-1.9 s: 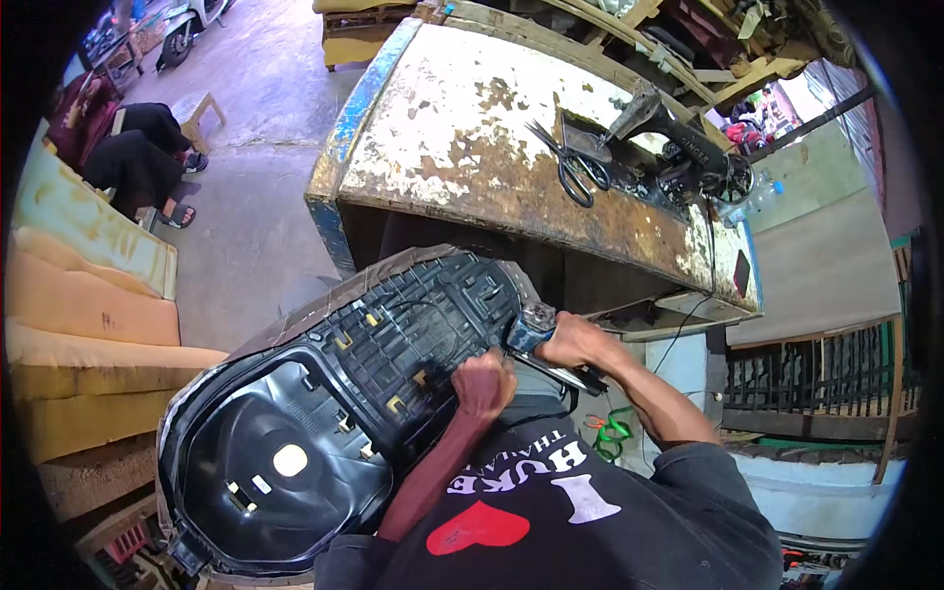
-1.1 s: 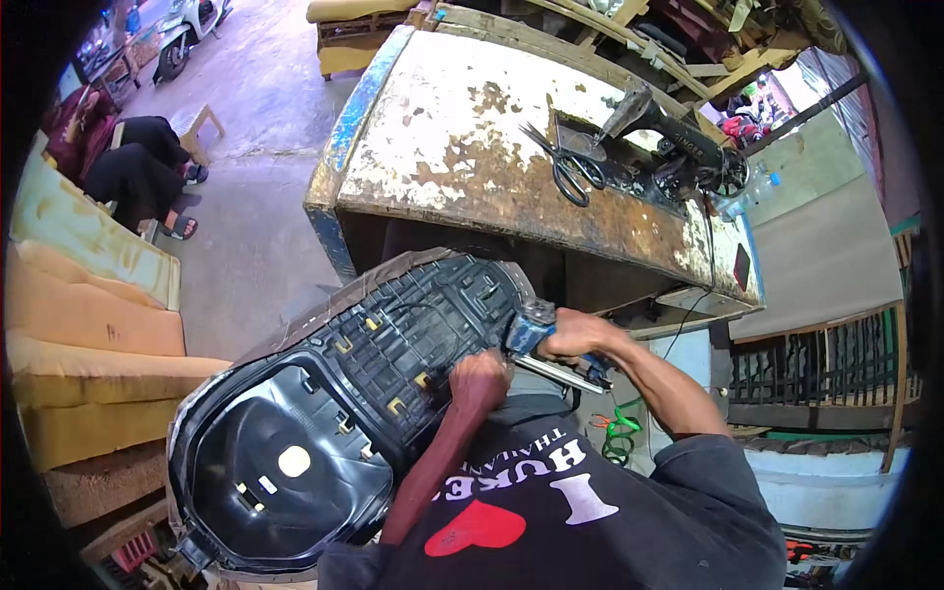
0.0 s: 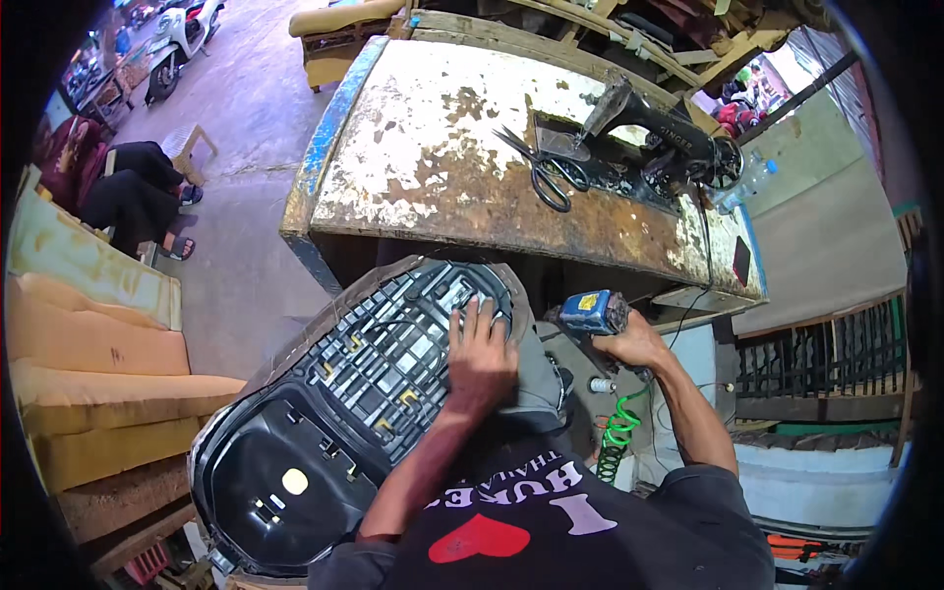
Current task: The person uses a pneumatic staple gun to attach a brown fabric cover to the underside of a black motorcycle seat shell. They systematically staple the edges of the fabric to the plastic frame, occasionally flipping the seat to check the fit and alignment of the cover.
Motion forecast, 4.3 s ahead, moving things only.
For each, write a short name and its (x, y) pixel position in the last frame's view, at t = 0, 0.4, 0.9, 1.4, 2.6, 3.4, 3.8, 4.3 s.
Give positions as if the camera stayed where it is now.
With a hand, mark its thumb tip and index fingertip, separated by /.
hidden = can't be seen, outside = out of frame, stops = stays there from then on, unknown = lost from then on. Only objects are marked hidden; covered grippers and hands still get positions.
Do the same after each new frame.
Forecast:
blue pneumatic staple gun: (593, 316) (565, 306) (545, 310) (534, 299) (523, 309) (538, 311) (514, 319) (535, 326)
right hand: (596, 342)/(587, 317) (572, 326)/(576, 313) (563, 314)/(564, 306) (554, 309)/(563, 300) (546, 322)/(554, 316) (547, 332)/(563, 320) (538, 330)/(544, 326) (544, 345)/(557, 337)

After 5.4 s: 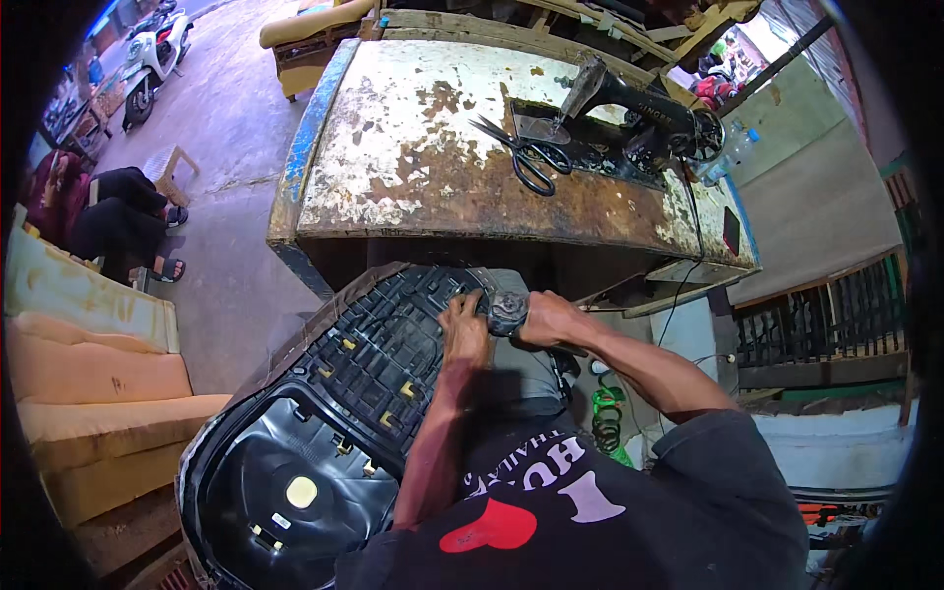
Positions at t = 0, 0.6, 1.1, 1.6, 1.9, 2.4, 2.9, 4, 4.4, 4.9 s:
black motorcycle seat with brown cover: (342, 416) (340, 411) (347, 415) (353, 413) (364, 404) (351, 404) (361, 408) stops
blue pneumatic staple gun: (509, 311) (504, 310) (557, 321) (626, 208) (606, 215) (537, 373) (507, 353) (499, 343) (513, 333) (512, 327)
left hand: (483, 330)/(483, 320) (479, 330)/(478, 320) (477, 323)/(474, 317) (473, 330)/(469, 319) (482, 412)/(461, 405) (471, 385)/(463, 377) (479, 339)/(466, 316) (466, 335)/(465, 316) (473, 329)/(468, 312) (466, 327)/(464, 313)
right hand: (520, 325)/(529, 322) (525, 328)/(534, 324) (564, 346)/(562, 328) (646, 228)/(643, 202) (623, 231)/(627, 214) (552, 399)/(546, 386) (515, 375)/(521, 364) (501, 361)/(510, 351) (518, 352)/(526, 339) (515, 347)/(515, 333)

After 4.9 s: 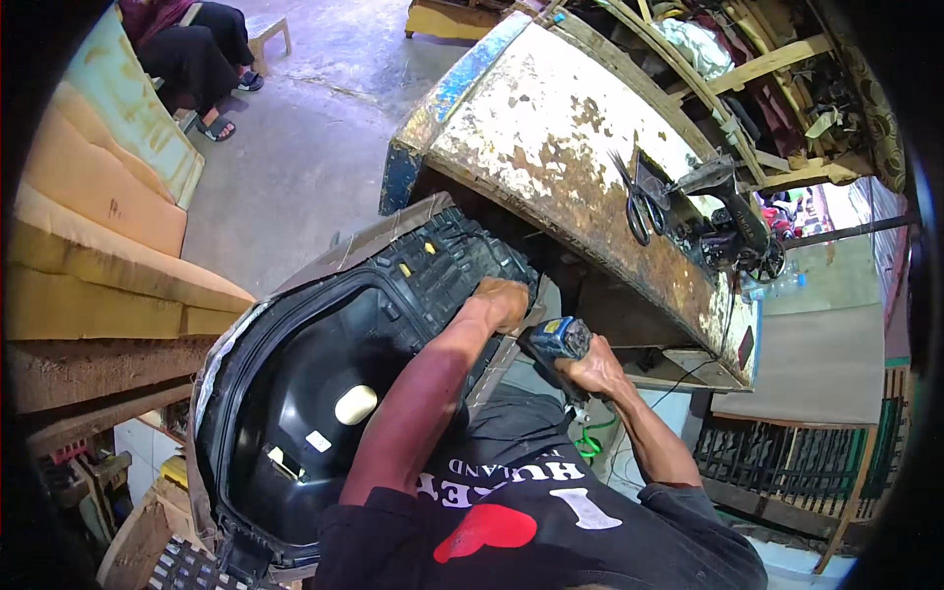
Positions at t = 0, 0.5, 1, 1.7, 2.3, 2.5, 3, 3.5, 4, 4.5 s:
blue pneumatic staple gun: (558, 341) (551, 334) (549, 323) (583, 323) (562, 299) (584, 302) (555, 310) (688, 280) (581, 306) (554, 298)
left hand: (507, 321)/(509, 308) (506, 323)/(507, 309) (505, 325)/(509, 310) (535, 318)/(525, 313) (524, 323)/(518, 314) (526, 317)/(523, 309) (519, 319)/(521, 310) (516, 309)/(513, 300) (511, 349)/(505, 331) (511, 349)/(511, 330)
right hand: (554, 360)/(555, 347) (548, 349)/(550, 336) (551, 342)/(563, 338) (581, 344)/(582, 330) (574, 316)/(583, 316) (585, 321)/(592, 312) (573, 331)/(577, 331) (676, 312)/(680, 291) (586, 332)/(591, 325) (569, 319)/(578, 314)

